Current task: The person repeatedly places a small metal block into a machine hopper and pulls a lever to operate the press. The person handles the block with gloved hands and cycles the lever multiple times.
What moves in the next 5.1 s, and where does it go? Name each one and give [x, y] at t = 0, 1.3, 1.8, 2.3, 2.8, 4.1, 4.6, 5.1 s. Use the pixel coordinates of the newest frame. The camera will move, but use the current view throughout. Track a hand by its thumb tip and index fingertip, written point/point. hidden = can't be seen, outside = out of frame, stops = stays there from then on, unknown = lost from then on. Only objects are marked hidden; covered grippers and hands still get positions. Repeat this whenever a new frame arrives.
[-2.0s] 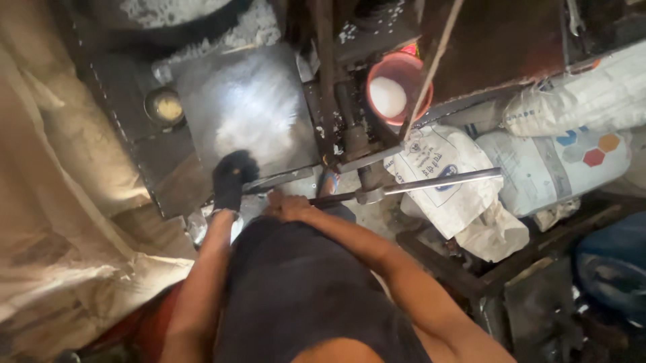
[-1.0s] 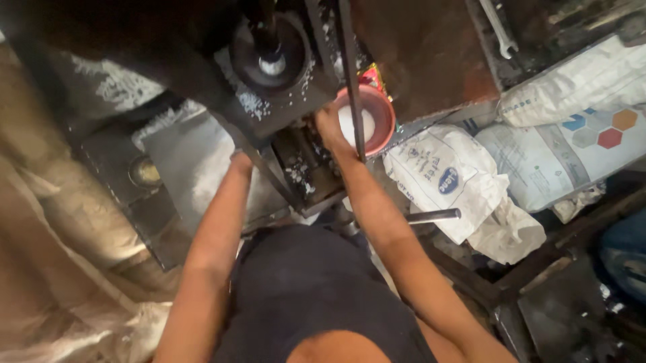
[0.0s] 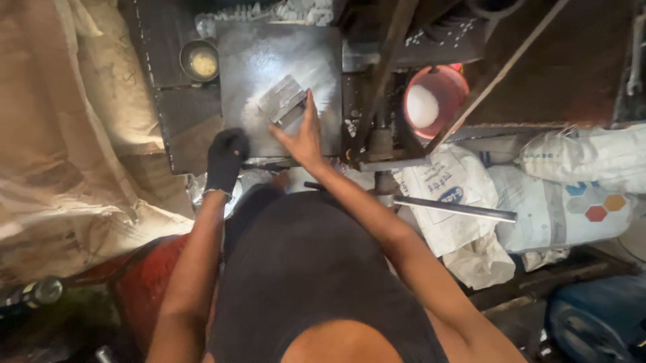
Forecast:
steel mold half with pins: [289, 109] [279, 103] [288, 101] [297, 123] [332, 115] [286, 110] [284, 113] [273, 103]
white molded plastic piece: hidden hidden hidden hidden hidden hidden [290, 128] [308, 122]
left hand: [241, 140]/[239, 133] [359, 75]/[359, 63] [296, 118]/[288, 78] [296, 107]/[301, 106] [337, 147]/[336, 84] [281, 90]/[276, 80] [277, 89]/[277, 88] [253, 107]/[246, 92]
right hand: [270, 128]/[313, 89] [407, 136]/[411, 131] [402, 134]/[406, 130] [400, 134]/[403, 132] [401, 136]/[404, 132] [291, 119]/[291, 126] [297, 132]/[294, 137] [317, 137]/[312, 135]

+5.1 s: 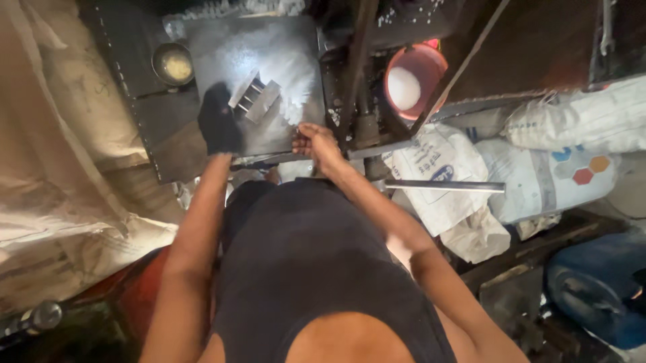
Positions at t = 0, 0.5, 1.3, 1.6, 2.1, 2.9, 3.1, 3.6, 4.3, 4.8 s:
steel mold half with pins: [254, 98] [262, 93] [267, 102] [267, 102] [267, 102] [273, 100] [270, 93] [279, 81] [332, 40] hidden
plain steel mold half: hidden hidden hidden hidden [326, 82] [249, 80] [258, 86] [273, 74] [329, 36] hidden
left hand: [234, 103]/[226, 89] [279, 122]/[238, 87] [299, 147]/[295, 142] [334, 68]/[327, 46] [325, 95]/[318, 82] [252, 95]/[241, 73] [258, 116]/[245, 83] [280, 103]/[263, 69] [336, 60]/[318, 43] [325, 63]/[329, 50]
right hand: [303, 127]/[298, 126] [282, 77]/[259, 42] [350, 135]/[351, 131] [387, 121]/[389, 117] [375, 130]/[376, 125] [270, 105]/[288, 85] [269, 97]/[287, 78] [372, 117]/[374, 112] [380, 111]/[381, 117] [376, 109]/[378, 112]

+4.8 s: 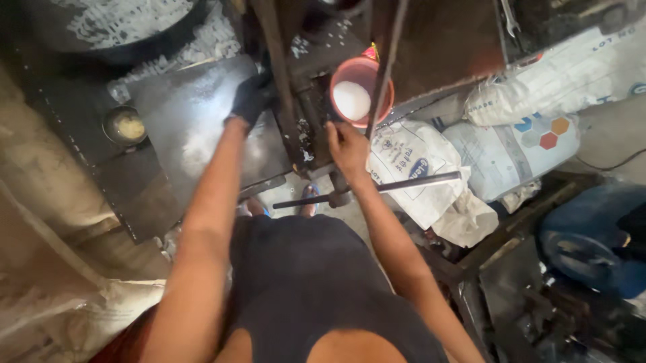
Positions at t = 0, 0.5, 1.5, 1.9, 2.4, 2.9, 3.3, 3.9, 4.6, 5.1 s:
steel T-bar clamp handle: [341, 197] [346, 195] [346, 190] [353, 191] [361, 194] stops
left hand: [274, 89]/[276, 76] [237, 181]/[241, 181] [262, 233]/[253, 228] [292, 226]/[293, 222] [320, 139]/[323, 124] [318, 123]/[326, 126] [316, 129]/[321, 130] stops
right hand: [329, 125]/[333, 126] [378, 170]/[382, 161] [450, 120]/[444, 135] [432, 124]/[437, 135] [457, 108]/[456, 110] outside outside outside outside outside

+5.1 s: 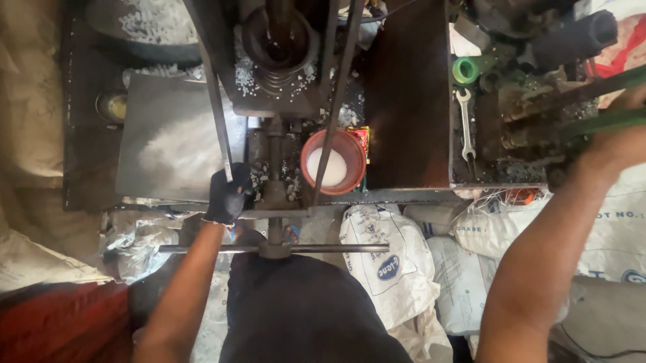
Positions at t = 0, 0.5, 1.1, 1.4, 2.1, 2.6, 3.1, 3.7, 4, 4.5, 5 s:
steel mold half with pins: hidden hidden hidden hidden hidden hidden hidden hidden hidden [238, 120] [172, 146]
plain steel mold half: hidden hidden hidden hidden hidden hidden hidden hidden hidden [237, 111] [161, 138]
steel T-bar clamp handle: [275, 249] [275, 249] [275, 249] [275, 249] [286, 242] [268, 242] [299, 251] stops
green press lever: [601, 124] [616, 111] [605, 113] [605, 113] hidden hidden hidden hidden hidden hidden hidden
left hand: [247, 168]/[254, 172] [243, 174]/[249, 167] [246, 168]/[248, 165] [220, 241]/[216, 227] [211, 245]/[203, 243] [218, 245]/[217, 239] [208, 184]/[212, 183] [255, 152]/[250, 132] [274, 132]/[270, 110] [231, 134]/[222, 116] [143, 162]/[139, 149]
right hand: [642, 94]/[630, 99] [603, 102]/[604, 124] [639, 166]/[620, 184] [574, 209]/[583, 197] [406, 228]/[394, 235] [361, 253]/[342, 262] [184, 238]/[198, 230] [317, 130]/[318, 127] [314, 130]/[310, 127] [315, 142]/[315, 136] [170, 176]/[197, 145]

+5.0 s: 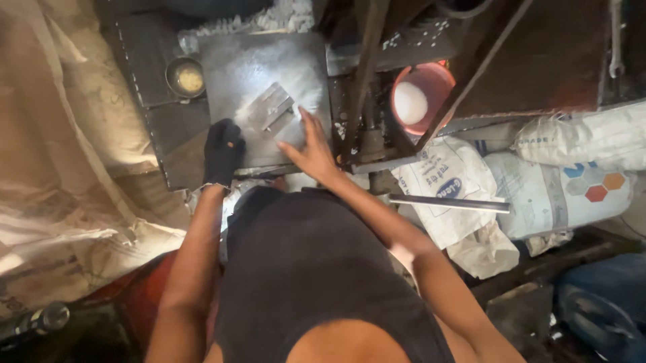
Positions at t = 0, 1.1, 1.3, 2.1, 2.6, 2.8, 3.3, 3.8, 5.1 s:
steel mold half with pins: [275, 113] [275, 113] [275, 113] [303, 123] [322, 130] [336, 127] [326, 123] [322, 125] [280, 114]
plain steel mold half: [265, 103] [327, 92] hidden hidden hidden hidden hidden hidden hidden
left hand: [239, 132]/[231, 119] [330, 95]/[323, 80] [340, 74]/[337, 60] [309, 150]/[300, 105] [314, 115]/[322, 103] [335, 151]/[329, 104] [324, 138]/[324, 107] [322, 138]/[325, 105] [269, 103]/[267, 96]
right hand: [280, 142]/[301, 105] [391, 129]/[393, 125] [392, 127]/[395, 123] [412, 134]/[413, 130] [409, 132]/[410, 128] [403, 133]/[405, 129] [400, 130]/[402, 127] [398, 129]/[400, 125] [307, 138]/[305, 141]

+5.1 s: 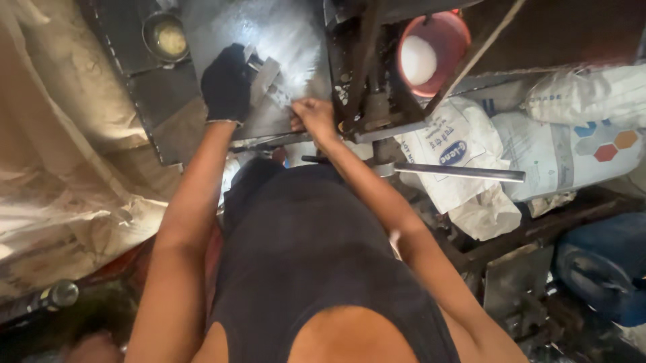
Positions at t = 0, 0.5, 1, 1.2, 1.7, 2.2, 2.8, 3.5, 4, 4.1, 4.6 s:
steel mold half with pins: [262, 77] [258, 73] [257, 70] [250, 73] [257, 85] [257, 85] [275, 85] [294, 32] outside outside hidden
plain steel mold half: hidden hidden hidden hidden hidden [315, 61] [250, 68] [287, 25] outside outside hidden
white molded plastic piece: [280, 97] outside hidden hidden hidden hidden hidden hidden hidden hidden hidden
left hand: [249, 64]/[246, 55] [262, 109]/[229, 73] [259, 88]/[247, 77] [257, 99]/[243, 95] [332, 40]/[324, 24] [315, 72]/[305, 57] [236, 84]/[228, 67] [293, 59]/[274, 24] [328, 20]/outside [334, 19]/outside [330, 29]/[330, 17]
right hand: [295, 103]/[292, 106] outside [266, 55]/[253, 46] [275, 86]/[265, 68] [390, 96]/[394, 93] [371, 109]/[372, 104] [269, 86]/[286, 62] [384, 86]/[387, 84] [389, 87]/[390, 86] [390, 89]/[390, 88] [392, 84]/[393, 83]

